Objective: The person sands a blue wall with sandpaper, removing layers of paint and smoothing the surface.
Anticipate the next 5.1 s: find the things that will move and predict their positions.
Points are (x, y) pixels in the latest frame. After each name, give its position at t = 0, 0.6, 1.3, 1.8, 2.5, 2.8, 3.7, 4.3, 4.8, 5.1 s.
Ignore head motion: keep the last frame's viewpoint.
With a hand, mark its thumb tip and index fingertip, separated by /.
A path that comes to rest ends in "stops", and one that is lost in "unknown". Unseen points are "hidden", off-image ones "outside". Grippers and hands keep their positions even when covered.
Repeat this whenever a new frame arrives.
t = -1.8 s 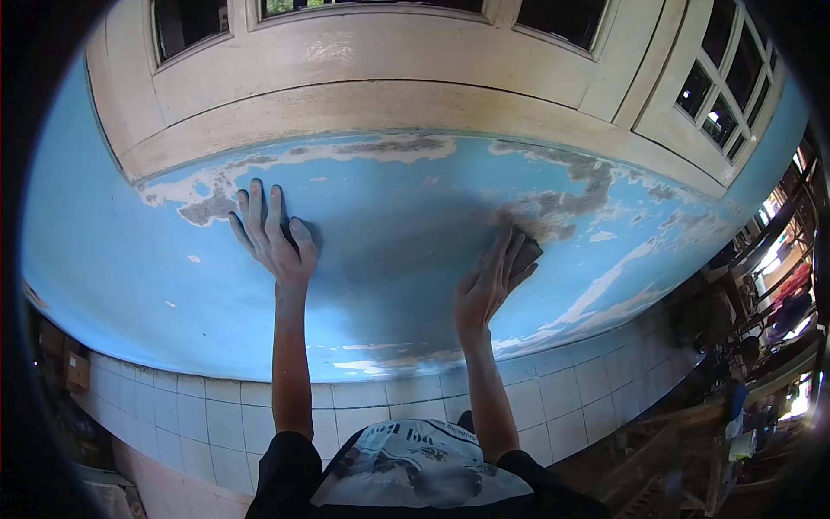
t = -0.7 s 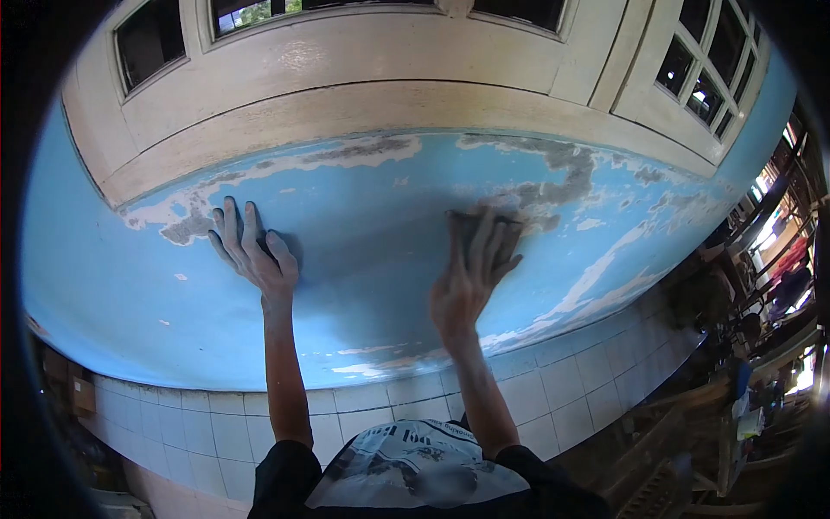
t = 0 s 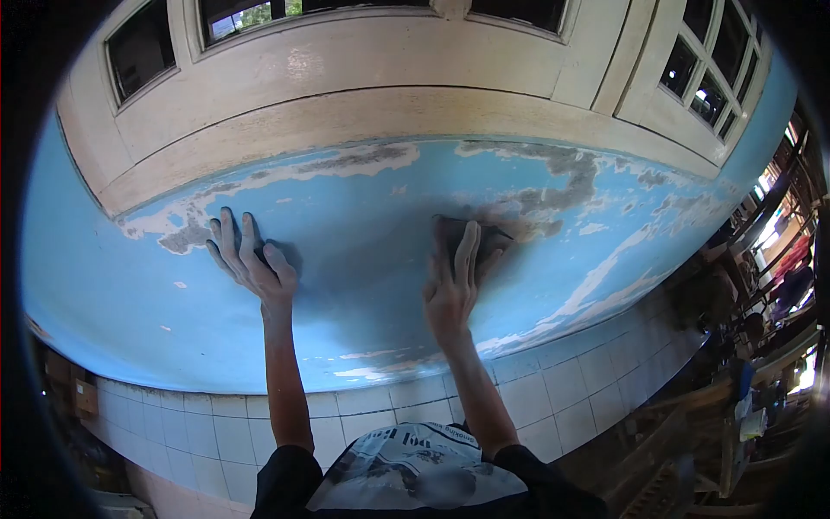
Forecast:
dark gray sandpaper sheet: (469, 247) (505, 239) (481, 242) (450, 275) (453, 282) (458, 282) (444, 283) (431, 280) (423, 198) (406, 252)
right hand: (431, 261)/(436, 229) (461, 250)/(474, 219) (439, 256)/(441, 223) (439, 291)/(424, 263) (427, 296)/(418, 267) (425, 297)/(421, 266) (416, 301)/(406, 266) (402, 292)/(394, 262) (363, 227)/(365, 180) (383, 267)/(367, 248)

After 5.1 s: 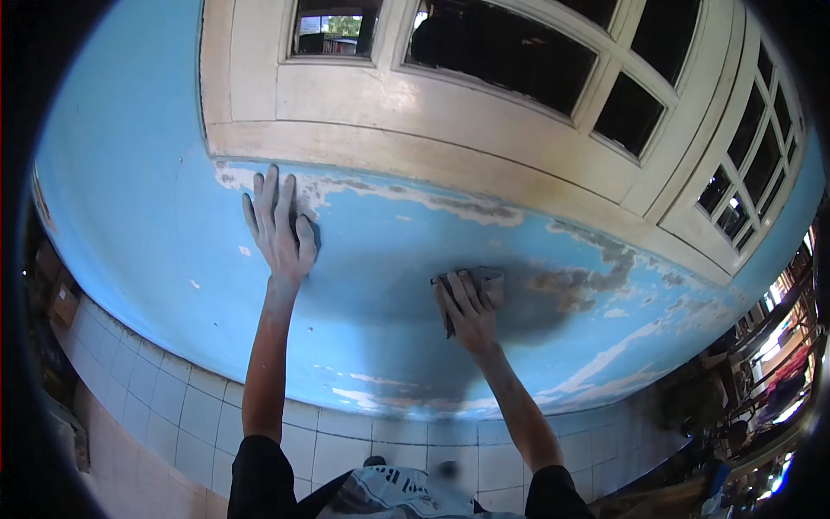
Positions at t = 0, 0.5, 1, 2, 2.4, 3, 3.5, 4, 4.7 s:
dark gray sandpaper sheet: (468, 295) (517, 259) (469, 238) (434, 246) (471, 244) (479, 248) (496, 244) (495, 256) (388, 259)
left hand: (300, 214)/(287, 176) (300, 216)/(288, 178) (301, 215)/(289, 178) (303, 216)/(288, 179) (303, 218)/(289, 180) (301, 216)/(288, 179) (303, 216)/(288, 179) (303, 216)/(288, 180) (275, 225)/(275, 182)
right hand: (444, 301)/(437, 281) (492, 273)/(486, 252) (448, 257)/(433, 231) (413, 257)/(400, 238) (458, 263)/(447, 238) (462, 264)/(476, 236) (477, 253)/(478, 223) (478, 259)/(477, 230) (387, 261)/(372, 236)

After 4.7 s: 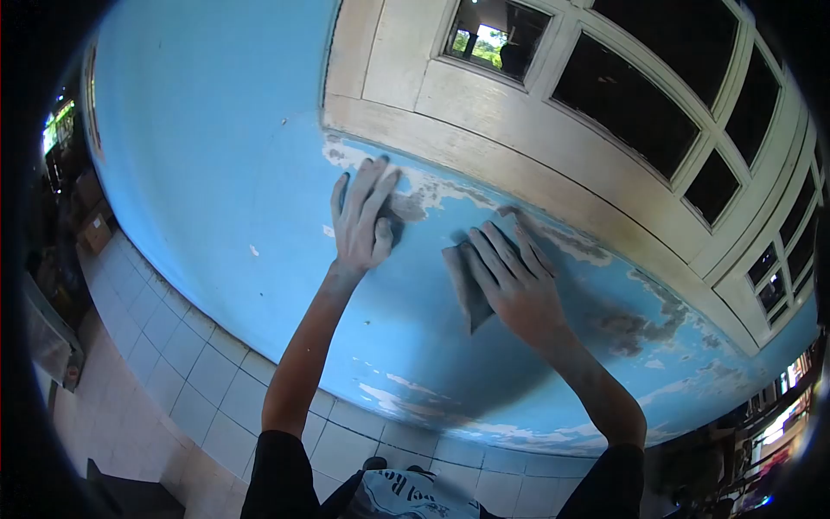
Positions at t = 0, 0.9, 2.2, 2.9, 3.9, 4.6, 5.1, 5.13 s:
dark gray sandpaper sheet: (488, 274) (480, 292) (354, 259) (355, 279) (352, 266) (356, 273) (348, 263) (348, 266)
left hand: (384, 215)/(392, 172) (336, 205)/(349, 168) (293, 205)/(307, 180) stops
right hand: (486, 276)/(477, 249) (466, 315)/(454, 283) (333, 268)/(335, 245) (338, 275)/(340, 255) (340, 272)/(333, 242) (333, 272)/(337, 250) (317, 260)/(332, 238) (319, 261)/(334, 240)

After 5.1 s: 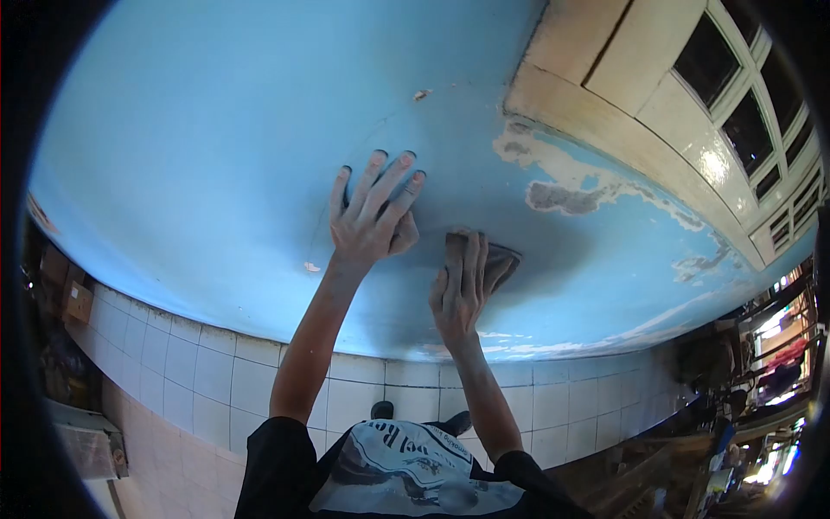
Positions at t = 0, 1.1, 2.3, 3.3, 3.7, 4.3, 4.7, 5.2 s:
dark gray sandpaper sheet: (482, 263) (479, 266) (554, 211) (532, 170) (490, 215) (437, 238) (418, 257) (454, 206)
left hand: (395, 206)/(419, 174) (392, 206)/(417, 178) (399, 205)/(413, 177) (389, 205)/(414, 177) (360, 189)/(366, 150) (314, 139)/(287, 89) (313, 139)/(291, 87) (297, 152)/(297, 92)
right hand: (436, 264)/(451, 235) (438, 262)/(454, 237) (477, 201)/(533, 162) (439, 171)/(498, 117) (427, 216)/(450, 167) (413, 246)/(390, 215) (390, 288)/(364, 256) (408, 222)/(408, 175)

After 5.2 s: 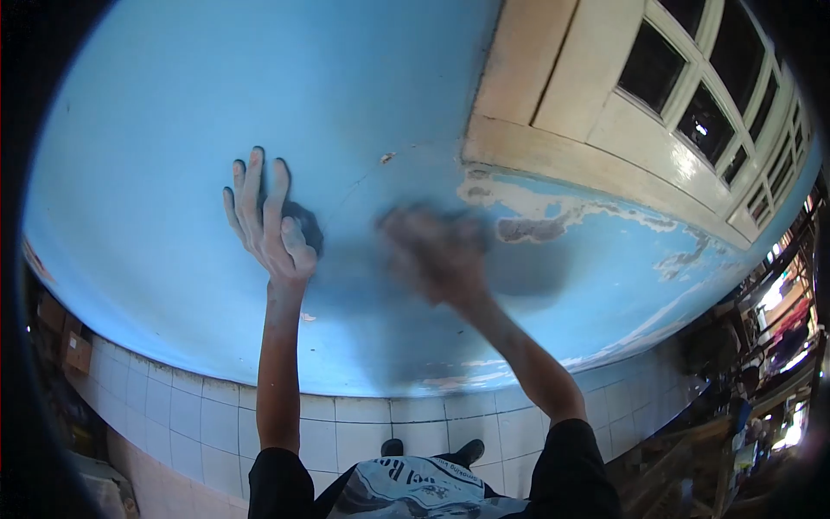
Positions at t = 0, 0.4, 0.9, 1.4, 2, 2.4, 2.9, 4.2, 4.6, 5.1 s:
dark gray sandpaper sheet: (431, 249) (398, 268) (448, 193) (417, 218) (371, 294) (374, 292) (374, 289) (628, 235) (379, 280) (382, 270)
left hand: (283, 217)/(276, 160) (267, 231)/(280, 171) (267, 237)/(277, 174) (270, 234)/(275, 172) (270, 236)/(275, 170) (277, 234)/(277, 172) (275, 230)/(275, 170) (296, 231)/(272, 172) (281, 231)/(265, 175) (277, 230)/(275, 173)
right hand: (391, 268)/(385, 225) (361, 288)/(346, 254) (371, 237)/(371, 191) (367, 226)/(372, 175) (347, 303)/(333, 265) (350, 298)/(327, 283) (362, 297)/(341, 265) (605, 216)/(637, 213) (354, 288)/(335, 264) (368, 278)/(339, 258)

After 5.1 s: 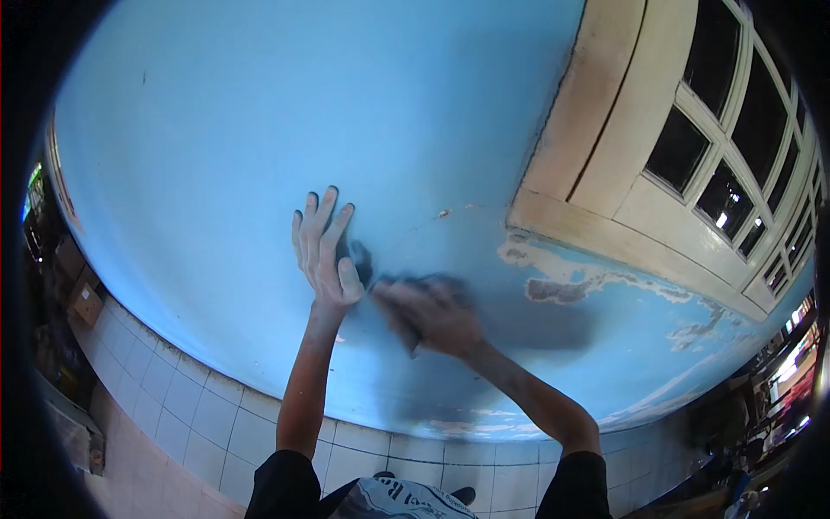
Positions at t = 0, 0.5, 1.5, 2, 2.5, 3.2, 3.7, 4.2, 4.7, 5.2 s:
dark gray sandpaper sheet: (421, 308) (491, 248) (413, 315) (411, 318) (421, 315) (547, 240) (436, 293) (469, 279) (474, 285) (506, 283)
right hand: (406, 313)/(386, 291) (437, 259)/(446, 212) (398, 320)/(383, 295) (403, 323)/(375, 311) (409, 328)/(379, 320) (493, 242)/(513, 201) (429, 289)/(424, 262) (444, 290)/(443, 265) (449, 293)/(450, 265) (467, 284)/(477, 256)

